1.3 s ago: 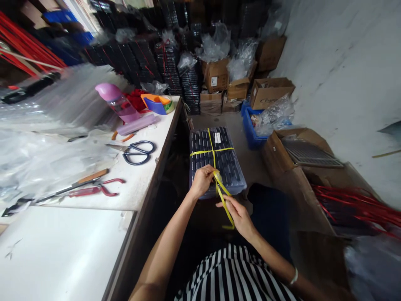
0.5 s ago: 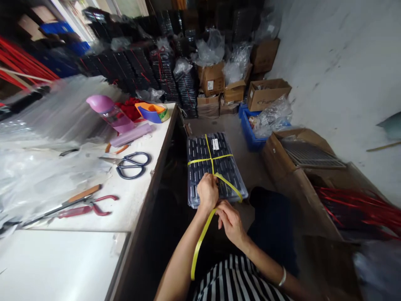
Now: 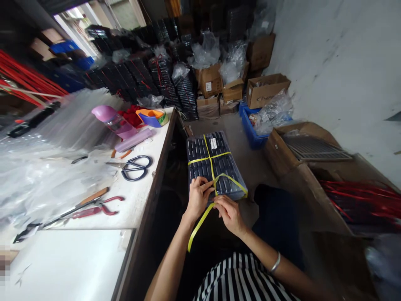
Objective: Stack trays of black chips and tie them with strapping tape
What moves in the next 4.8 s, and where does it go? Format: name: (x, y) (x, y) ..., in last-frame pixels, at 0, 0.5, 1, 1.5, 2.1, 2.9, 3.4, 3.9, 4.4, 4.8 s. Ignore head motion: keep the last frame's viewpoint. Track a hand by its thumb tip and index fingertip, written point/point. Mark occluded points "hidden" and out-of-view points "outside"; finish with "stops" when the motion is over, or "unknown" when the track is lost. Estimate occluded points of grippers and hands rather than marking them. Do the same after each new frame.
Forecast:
yellow strapping tape: (216, 180) (216, 187) (213, 184) (213, 189) (216, 189) (216, 193) (216, 195) (216, 195) (215, 192) (215, 189)
left hand: (212, 186)/(215, 181) (215, 187)/(215, 189) (213, 192)/(216, 191) (210, 190)/(217, 188) (215, 192)/(216, 196) (202, 196)/(205, 202) (218, 194)/(216, 199) (217, 193)/(220, 197) (207, 198)/(206, 199) (212, 199)/(216, 194)
right hand: (218, 203)/(214, 208) (222, 197)/(216, 199) (220, 184)/(218, 187) (210, 198)/(212, 204) (217, 194)/(216, 196) (225, 210)/(221, 211) (220, 216)/(218, 223) (222, 224)/(222, 233) (219, 202)/(216, 199) (220, 197)/(217, 201)

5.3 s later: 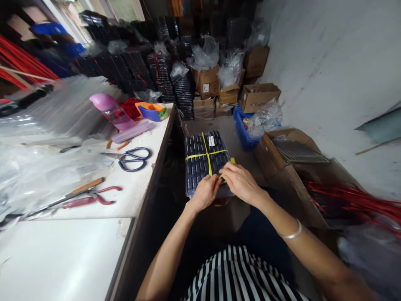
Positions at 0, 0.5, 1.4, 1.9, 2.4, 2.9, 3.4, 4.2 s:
yellow strapping tape: (211, 173) (215, 172) (213, 176) (213, 179) stops
left hand: (223, 182)/(223, 185) (217, 181)/(217, 178) (211, 189)/(216, 178) (211, 187)/(216, 188) (212, 187)/(212, 189) (211, 193)/(214, 197) (215, 195)/(216, 202) (212, 195)/(211, 206)
right hand: (226, 178)/(220, 178) (218, 166)/(211, 168) (213, 185)/(216, 186) (221, 185)/(214, 183) (220, 181)/(214, 185) (218, 173)/(214, 175) (216, 172)/(214, 169) (217, 171)/(214, 169)

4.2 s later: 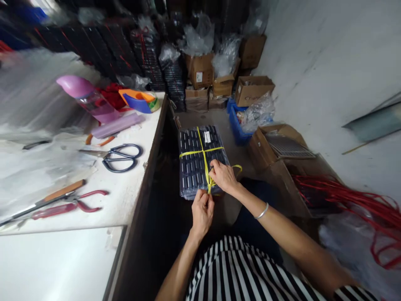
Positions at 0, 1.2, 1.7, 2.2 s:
yellow strapping tape: (209, 180) (210, 187) (207, 187) (205, 161)
left hand: (211, 195)/(210, 207) (212, 190)/(217, 189) (202, 194)/(210, 198) (206, 196)/(217, 201)
right hand: (215, 169)/(211, 167) (212, 210)/(212, 209) unknown

